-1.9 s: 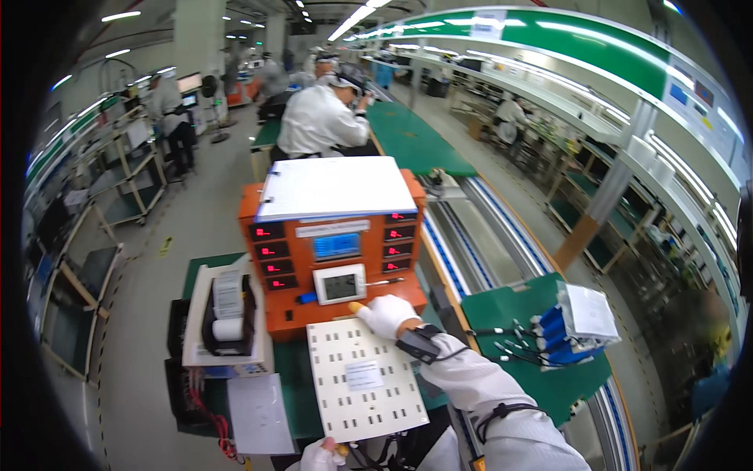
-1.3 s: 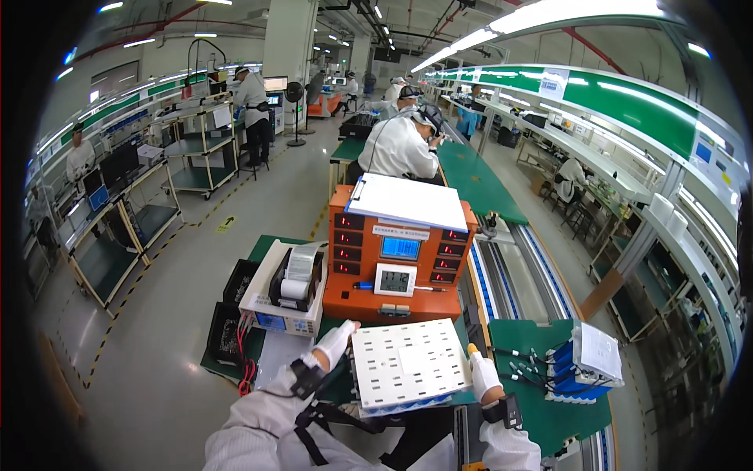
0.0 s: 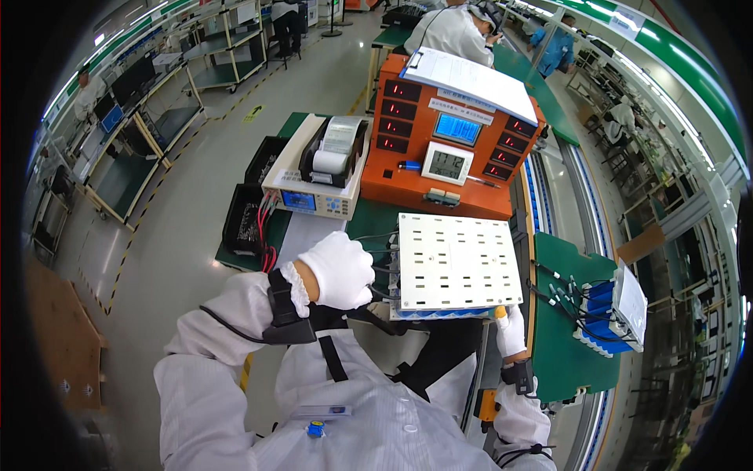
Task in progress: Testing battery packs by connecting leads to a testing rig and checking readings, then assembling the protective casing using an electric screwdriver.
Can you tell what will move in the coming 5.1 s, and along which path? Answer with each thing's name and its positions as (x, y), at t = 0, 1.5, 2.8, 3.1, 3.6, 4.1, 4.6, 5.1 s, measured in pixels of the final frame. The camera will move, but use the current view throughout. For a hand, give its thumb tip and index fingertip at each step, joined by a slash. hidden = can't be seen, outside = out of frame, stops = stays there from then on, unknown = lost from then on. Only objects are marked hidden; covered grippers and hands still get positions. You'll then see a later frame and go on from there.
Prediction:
battery pack with blue cells, white holders and black wires: (455, 266) (448, 274) (447, 252) (459, 260) (460, 253) stops
red test lead with alligator clip: (267, 250) (267, 250) (267, 250) (267, 250) (267, 250) (267, 250) (267, 250) (265, 275)
left hand: (359, 293)/(350, 285) (403, 263)/(394, 270) (387, 289)/(383, 272) (414, 224)/(415, 226) (395, 214)/(399, 226) (273, 226)/(308, 242) (262, 298)/(269, 306) (291, 304)/(285, 300)
right hand: (494, 305)/(495, 291) (490, 259)/(484, 266) (495, 288)/(497, 295) (528, 245)/(515, 253) (521, 234)/(509, 245) (557, 293)/(544, 300) (463, 322)/(458, 322) (342, 290)/(349, 264)

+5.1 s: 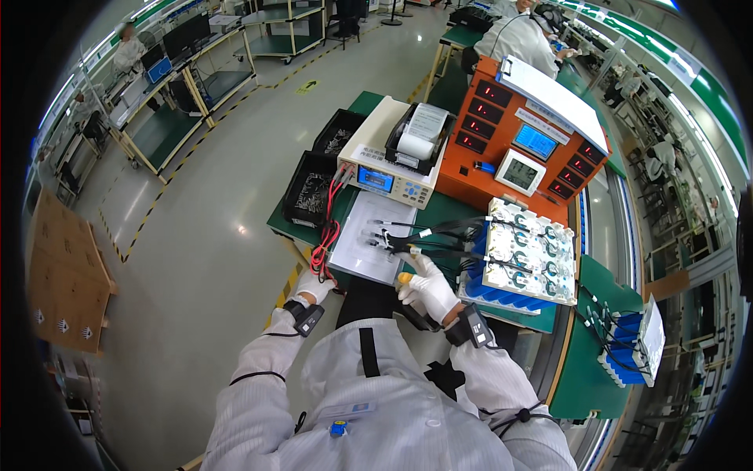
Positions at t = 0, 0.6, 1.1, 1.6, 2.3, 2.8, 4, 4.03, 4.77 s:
red test lead with alligator clip: (322, 247) (324, 249) (323, 249) (323, 262) (347, 290) (394, 292) (384, 313) (382, 321) (424, 242)
black test lead with clip: (325, 278) (326, 295) (319, 300) (310, 299) (331, 306) (333, 301) (365, 330) (366, 331) (342, 258)
left hand: (335, 282)/(329, 276) (335, 307)/(335, 304) (328, 318)/(329, 314) (322, 308)/(323, 313) (303, 273)/(309, 251) (361, 308)/(337, 277) (369, 322)/(375, 319) (374, 328)/(377, 324) (354, 260)/(354, 259)
right hand: (405, 276)/(413, 252) (414, 261)/(414, 258) (412, 263)/(412, 260) (393, 288)/(397, 277) (386, 330)/(380, 334) (439, 312)/(432, 311) (430, 329)/(427, 332) (431, 332)/(429, 331) (566, 232)/(530, 219)

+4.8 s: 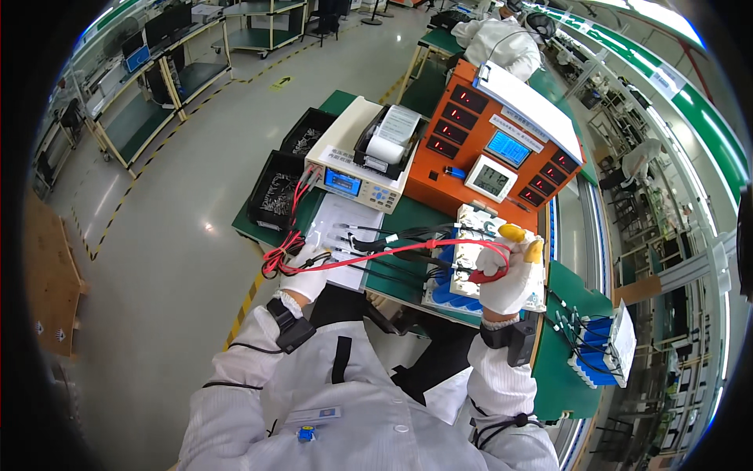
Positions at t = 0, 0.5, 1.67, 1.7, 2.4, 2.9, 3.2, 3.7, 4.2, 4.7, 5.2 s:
red test lead with alligator clip: (394, 250) (383, 262) (385, 252) stops
black test lead with clip: (311, 261) (320, 292) (348, 296) (348, 296) (326, 261) (326, 259) (323, 258) (319, 258) (317, 256) (321, 266) (335, 282)
left hand: (323, 264)/(322, 263) (333, 299)/(331, 299) (370, 306)/(369, 308) (370, 305)/(368, 307) (345, 257)/(351, 263) (343, 253)/(347, 256) (339, 262)/(347, 263) (330, 255)/(338, 270) (326, 254)/(334, 261) (342, 274)/(344, 277) (359, 291)/(361, 290)
right hand: (540, 243)/(504, 230) (484, 241)/(473, 233) (376, 318)/(378, 310) (377, 317)/(378, 308) (370, 331)/(378, 318) (370, 335)/(372, 330) (367, 332)/(371, 329) (370, 334)/(375, 331) (370, 335)/(375, 331) (391, 318)/(394, 316) (385, 315)/(389, 312)

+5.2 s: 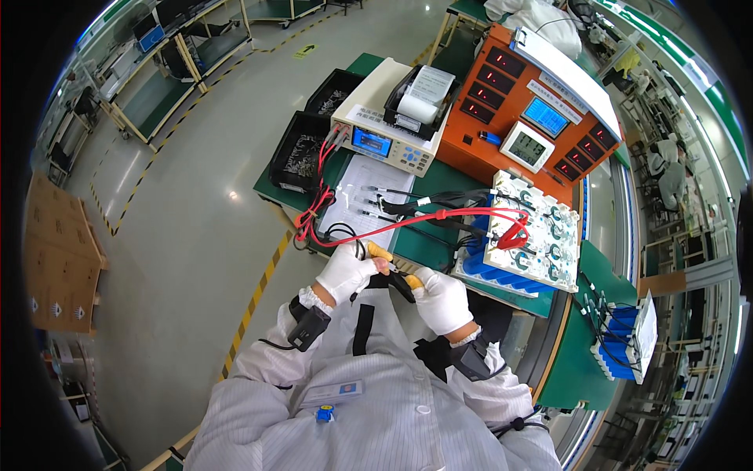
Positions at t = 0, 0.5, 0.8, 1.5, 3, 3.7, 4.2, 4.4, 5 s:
black test lead with clip: (359, 247) (366, 255) (358, 249) (340, 204) (355, 260) (353, 230) (357, 222) (352, 224) (348, 218)
left hand: (385, 258)/(387, 256) (394, 273)/(396, 270) (383, 257)/(388, 260) (356, 215)/(354, 208) (377, 276)/(377, 273) (375, 233)/(377, 236) (379, 217)/(380, 219) (368, 219)/(374, 225) (362, 215)/(370, 222)
right hand: (411, 284)/(415, 281) (403, 285)/(404, 283) (410, 283)/(414, 278) (438, 286)/(446, 267) (424, 281)/(433, 260) (403, 293)/(400, 275) (398, 299)/(397, 294) (399, 298)/(395, 291) (401, 298)/(401, 294)

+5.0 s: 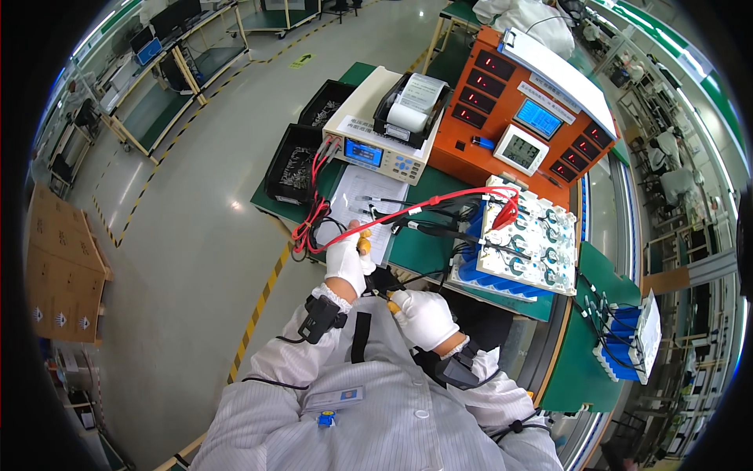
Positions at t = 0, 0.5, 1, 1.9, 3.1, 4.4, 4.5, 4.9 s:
red test lead with alligator clip: (411, 208) (411, 208) (411, 208) (411, 208) (411, 208) (427, 176) (419, 178) (440, 194)
black test lead with clip: (342, 230) (360, 256) (370, 262) (361, 255) (344, 221) (359, 231) (358, 236) (355, 244)
left hand: (356, 226)/(364, 233) (386, 271)/(386, 267) (395, 286)/(395, 282) (385, 266)/(389, 268) (356, 228)/(354, 219) (384, 237)/(362, 243) (384, 245)/(359, 248) (362, 264)/(358, 256)
right hand: (397, 307)/(397, 303) (413, 292)/(415, 287) (408, 292)/(408, 293) (417, 284)/(420, 281) (405, 300)/(404, 280) (487, 207)/(493, 190) (479, 213)/(482, 195) (501, 192)/(506, 179)

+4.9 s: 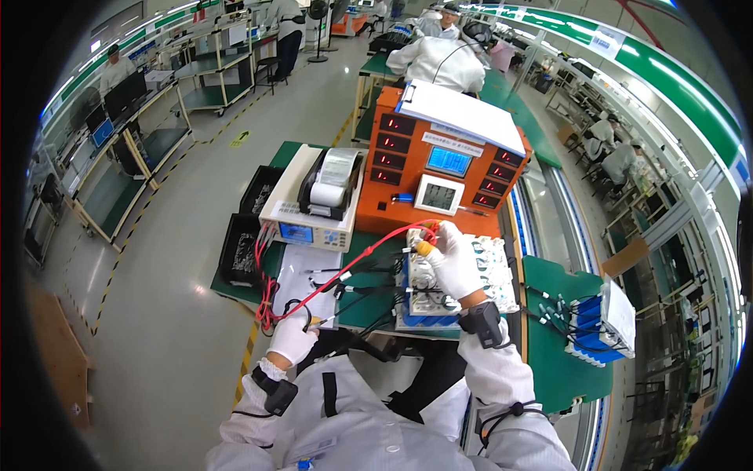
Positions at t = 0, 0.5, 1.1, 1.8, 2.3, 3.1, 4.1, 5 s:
black test lead with clip: (306, 314) (306, 324) (304, 330) (320, 325) (297, 290) (298, 291) (295, 297) (288, 296)
left hand: (316, 331)/(311, 325) (315, 338)/(311, 333) (322, 342)/(324, 341) (339, 330)/(343, 331) (312, 282)/(318, 282) (310, 281)/(319, 286) (296, 286)/(308, 291) (288, 288)/(300, 293)
right hand: (418, 243)/(422, 229) (419, 244)/(425, 231) (399, 287)/(420, 254) (357, 337)/(355, 330) (357, 345)/(354, 340) (357, 345)/(352, 342) (349, 351)/(351, 344) (349, 350)/(357, 348)

